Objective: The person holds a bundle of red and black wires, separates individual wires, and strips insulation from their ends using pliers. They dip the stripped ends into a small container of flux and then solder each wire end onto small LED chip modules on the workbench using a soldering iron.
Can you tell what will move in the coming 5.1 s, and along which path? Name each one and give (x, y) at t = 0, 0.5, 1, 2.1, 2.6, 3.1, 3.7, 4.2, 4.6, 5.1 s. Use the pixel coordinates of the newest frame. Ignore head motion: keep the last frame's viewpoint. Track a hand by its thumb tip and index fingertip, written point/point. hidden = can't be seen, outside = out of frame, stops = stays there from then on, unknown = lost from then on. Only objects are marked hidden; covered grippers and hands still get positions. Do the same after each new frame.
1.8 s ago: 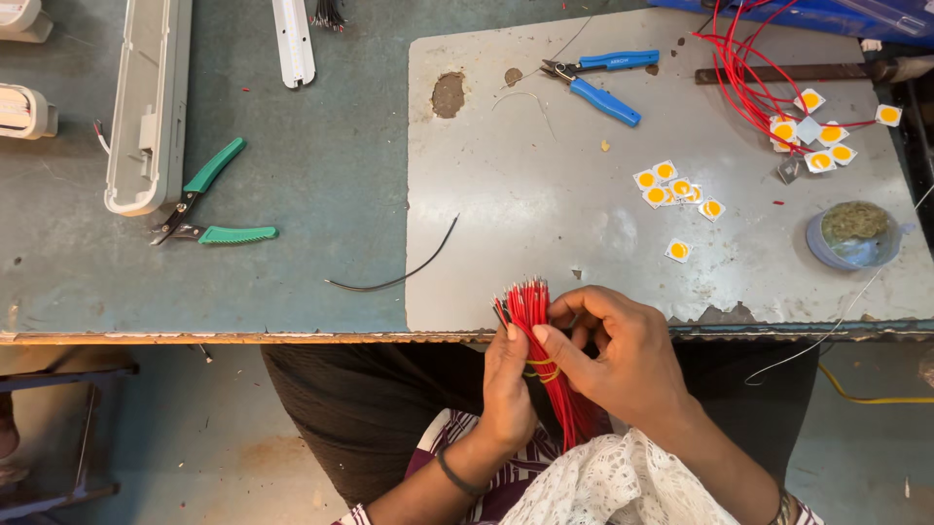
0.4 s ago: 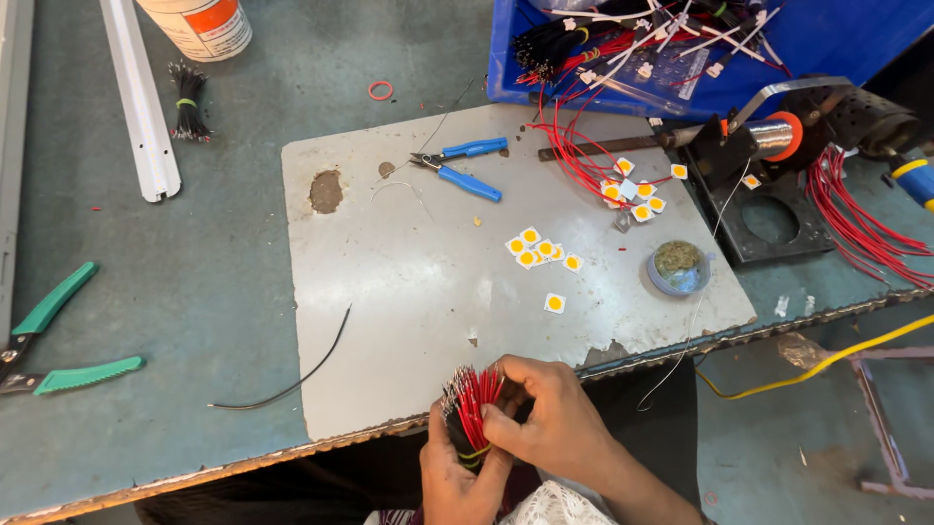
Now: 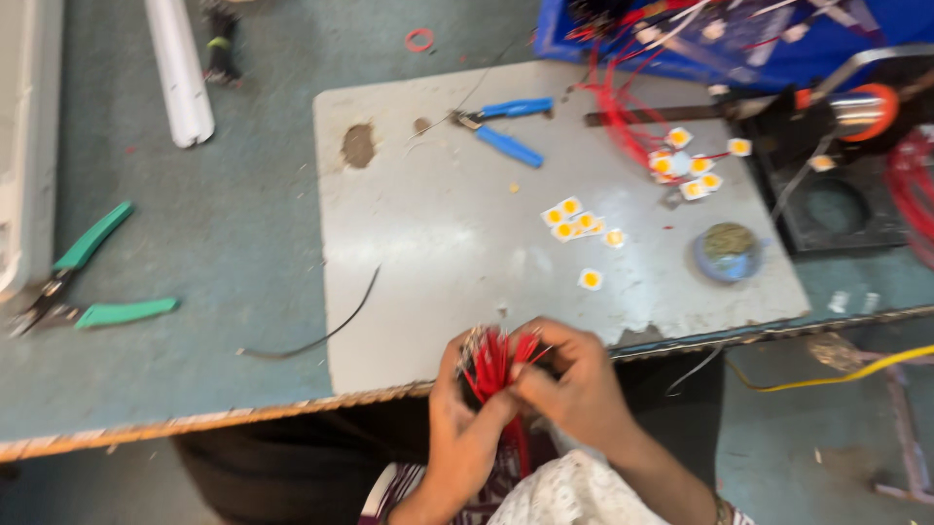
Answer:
banded bundle of red and black wires: (493, 379) (487, 378) (484, 361) (452, 357) (451, 364) (454, 367) (455, 366) (478, 355) (470, 361) (463, 361)
white and yellow LED chip: (616, 238) (616, 238) (616, 238) hidden (628, 250) hidden hidden (632, 251) stops
left hand: (508, 393)/(493, 339) (499, 361)/(488, 337) (507, 356)/(483, 320) (463, 328)/(456, 322) (463, 333)/(452, 331) (466, 333)/(456, 321) (466, 332)/(455, 313) (491, 331)/(475, 304) (480, 328)/(458, 301) (471, 332)/(450, 304)
right hand: (517, 369)/(511, 361) (510, 350)/(501, 339) (507, 354)/(493, 349) (610, 276)/(612, 241) (626, 274)/(632, 219) (611, 277)/(611, 218) (610, 279)/(607, 222) (556, 337)/(551, 306) (510, 327)/(502, 326) (503, 334)/(506, 332)

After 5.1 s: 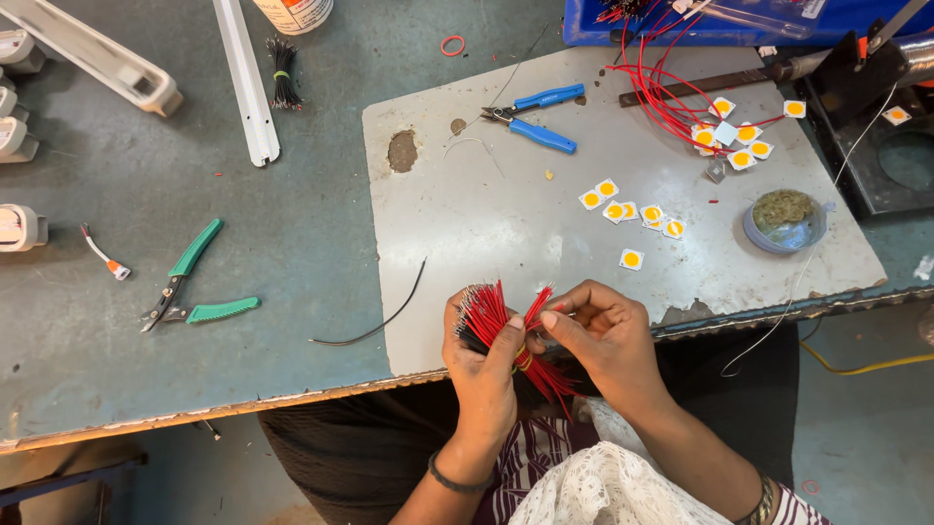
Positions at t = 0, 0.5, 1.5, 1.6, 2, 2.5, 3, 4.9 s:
banded bundle of red and black wires: (511, 347) (511, 346) (508, 346) (508, 345) (511, 345) (512, 347) (513, 347) (345, 293)
left hand: (517, 319)/(496, 293) (515, 320)/(492, 295) (507, 319)/(486, 298) (510, 320)/(488, 299) (513, 321)/(490, 296) (519, 322)/(493, 295) (518, 321)/(493, 295) (532, 312)/(520, 266)
right hand: (549, 320)/(552, 318) (545, 313)/(545, 295) (545, 315)/(549, 313) (543, 319)/(553, 316) (539, 306)/(540, 304) (536, 315)/(539, 290) (535, 313)/(532, 301) (612, 303)/(584, 287)

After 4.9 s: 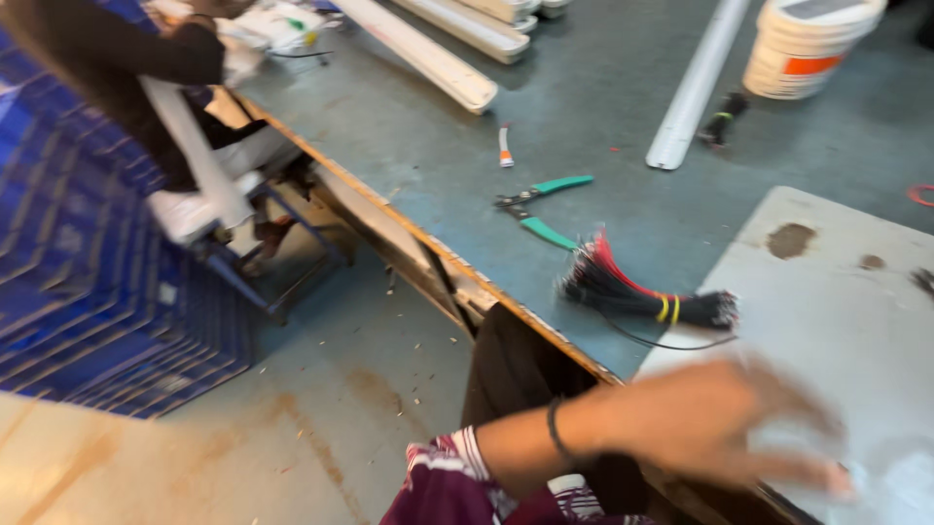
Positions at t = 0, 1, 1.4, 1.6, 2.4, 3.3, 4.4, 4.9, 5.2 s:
left hand: (799, 471)/(822, 424) outside outside outside outside outside outside outside outside
right hand: outside/(861, 510) outside outside outside outside outside outside outside outside

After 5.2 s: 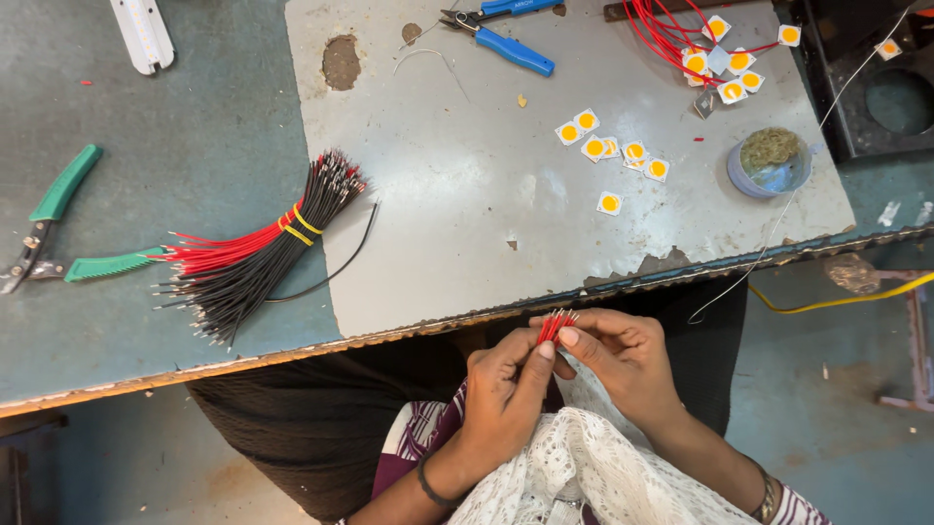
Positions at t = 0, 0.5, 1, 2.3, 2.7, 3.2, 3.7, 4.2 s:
small bunch of red wires: (552, 328) (542, 327) (545, 335) (497, 334) (507, 327) (516, 316) (508, 327) (518, 341)
blue-handled cutting pliers: (496, 28) (496, 28) (496, 28) (496, 28) (496, 28) (496, 28) (587, 4) (601, 367)
left hand: (548, 344)/(566, 340) (542, 341)/(556, 342) (550, 349)/(557, 352) (502, 342)/(504, 338) (513, 337)/(521, 322) (509, 332)/(530, 338) (502, 338)/(518, 340) (538, 343)/(541, 337)
right hand: (568, 335)/(549, 322) (558, 334)/(541, 326) (556, 337)/(536, 321) (516, 323)/(496, 317) (521, 304)/(503, 304) (525, 36)/outside outside (603, 386)/(575, 349)

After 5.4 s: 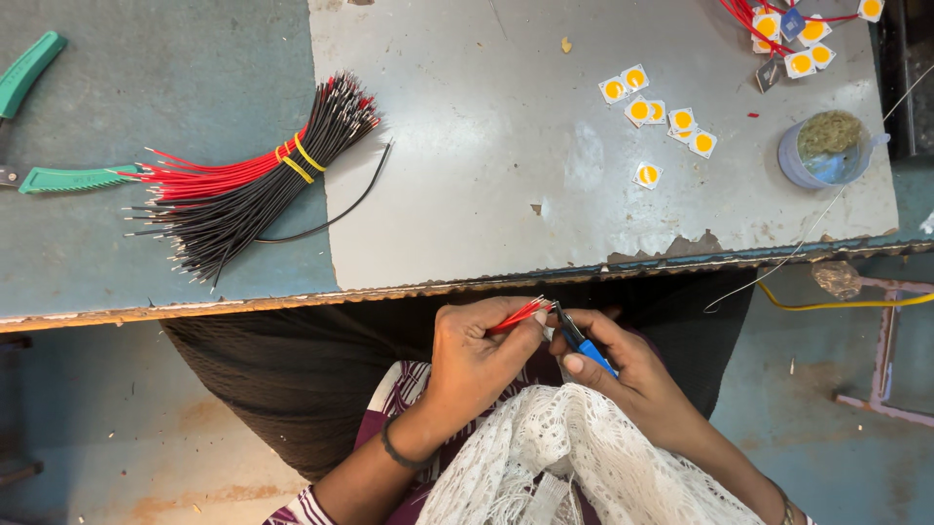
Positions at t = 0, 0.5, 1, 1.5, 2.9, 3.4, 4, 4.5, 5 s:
blue-handled cutting pliers: (584, 347) (579, 343) (580, 349) (599, 347) (597, 354) (600, 354) (598, 352) (604, 353) (595, 347)
left hand: (533, 319)/(543, 306) (530, 318)/(540, 305) (535, 319)/(539, 305) (531, 324)/(538, 315) (532, 336)/(549, 319) (533, 337)/(552, 320) (535, 338)/(553, 320) (535, 330)/(538, 305) (535, 328)/(542, 311)
right hand: (565, 362)/(549, 324) (564, 356)/(547, 326) (568, 359)/(549, 343) (588, 365)/(565, 329) (581, 370)/(563, 339) (583, 369)/(567, 340) (580, 367)/(565, 345) (588, 366)/(568, 342) (579, 362)/(561, 333)

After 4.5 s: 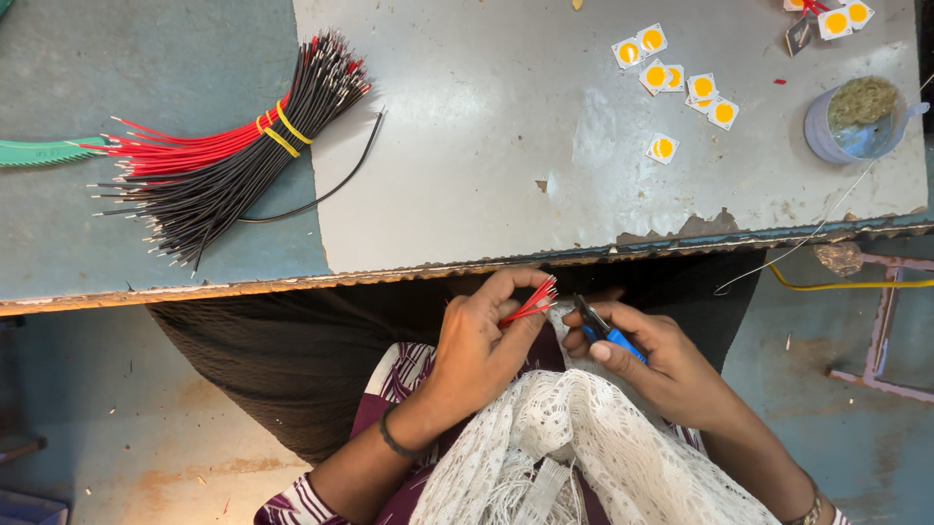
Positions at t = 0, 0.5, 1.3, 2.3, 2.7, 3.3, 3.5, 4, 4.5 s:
left hand: (537, 311)/(540, 285) (537, 310)/(544, 292) (537, 311)/(550, 287) (548, 302)/(557, 287) stops

